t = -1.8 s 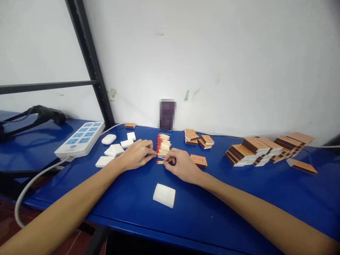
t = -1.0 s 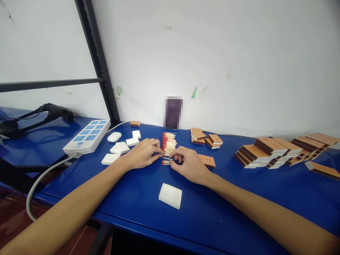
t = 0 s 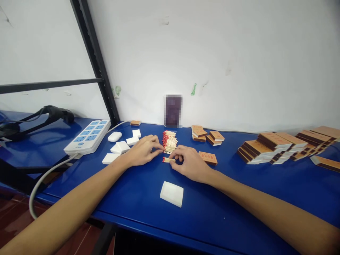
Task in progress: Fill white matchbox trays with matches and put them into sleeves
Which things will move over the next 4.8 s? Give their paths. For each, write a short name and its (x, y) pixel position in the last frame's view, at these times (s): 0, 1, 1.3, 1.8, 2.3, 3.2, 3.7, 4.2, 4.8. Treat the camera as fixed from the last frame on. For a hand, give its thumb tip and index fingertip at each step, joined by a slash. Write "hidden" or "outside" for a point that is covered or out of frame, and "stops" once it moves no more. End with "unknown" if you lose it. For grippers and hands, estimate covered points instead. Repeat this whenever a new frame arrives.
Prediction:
left hand: (162, 151)/(164, 152) (163, 154)/(165, 155) (164, 155)/(163, 158) (165, 151)/(164, 154) (160, 153)/(168, 156) (159, 155)/(165, 158) (166, 165)/(165, 160) (166, 163)/(164, 160) (169, 162)/(165, 161)

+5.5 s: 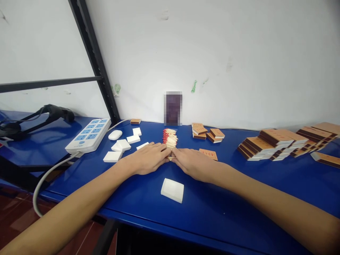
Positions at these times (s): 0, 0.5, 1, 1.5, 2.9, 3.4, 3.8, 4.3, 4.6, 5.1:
white matchbox tray: (173, 190) (173, 190) (173, 190) (173, 190) (178, 169) (179, 166) (180, 165) (178, 163) stops
small bunch of red-tipped matches: (170, 158) (170, 157) (171, 156) (173, 169) (175, 168) (176, 166) (178, 165) (176, 163) stops
left hand: (170, 159)/(167, 159) (170, 160)/(168, 158) (160, 158)/(167, 158) (166, 171)/(164, 174) (175, 178)/(170, 167) (176, 175)/(173, 164) (176, 172)/(175, 164) (173, 167)/(175, 162) stops
right hand: (175, 160)/(173, 160) (175, 160)/(176, 162) (174, 159)/(176, 161) (178, 172)/(185, 176) (183, 169)/(192, 176) (184, 168)/(188, 173) (186, 168)/(187, 171) (183, 165)/(188, 170) (186, 164)/(184, 169) (184, 165)/(182, 167)

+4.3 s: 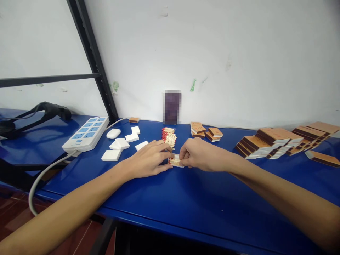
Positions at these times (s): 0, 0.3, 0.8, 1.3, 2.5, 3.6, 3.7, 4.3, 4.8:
left hand: (172, 166)/(174, 160) (172, 165)/(172, 160) (172, 165)/(172, 159) (172, 163)/(171, 158) (170, 163)/(166, 157) (171, 163)/(171, 160) stops
right hand: (182, 163)/(187, 169) (185, 163)/(183, 168) (182, 163)/(181, 165) (178, 161)/(177, 161) (176, 165)/(170, 165) (178, 164)/(175, 160) (177, 162)/(175, 161) (180, 161)/(178, 163) (179, 160)/(179, 162)

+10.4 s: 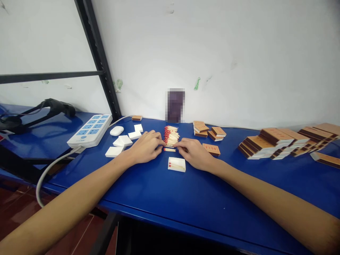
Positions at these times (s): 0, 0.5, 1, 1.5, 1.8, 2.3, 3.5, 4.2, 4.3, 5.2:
left hand: (162, 147)/(167, 147) (161, 147)/(166, 148) (161, 146)/(168, 146) (161, 147)/(166, 148) (161, 146)/(166, 148) (160, 146)/(168, 145) (170, 154)/(165, 150) (168, 150)/(166, 151) stops
right hand: (180, 147)/(172, 148) (179, 148)/(172, 150) (179, 147)/(171, 148) (179, 147)/(172, 149) (179, 147)/(171, 147) (179, 147)/(171, 148) (172, 151)/(173, 153) (172, 151)/(174, 156) (172, 152)/(175, 156) (178, 153)/(178, 156)

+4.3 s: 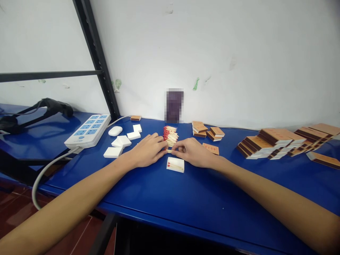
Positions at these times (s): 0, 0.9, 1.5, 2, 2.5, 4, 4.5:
small bunch of red-tipped matches: (169, 151) (172, 151) (173, 150) (177, 153) (177, 163) stops
left hand: (168, 151)/(165, 151) (169, 151)/(166, 152) (164, 151)/(168, 151) (164, 157)/(169, 159) (172, 162)/(170, 161) (171, 160)/(168, 162) (165, 130)/(162, 135)
right hand: (172, 152)/(174, 156) (177, 153)/(177, 156) (177, 153)/(181, 155) (183, 158)/(190, 160) (183, 165)/(187, 169) (180, 162)/(179, 165) (181, 153)/(182, 156)

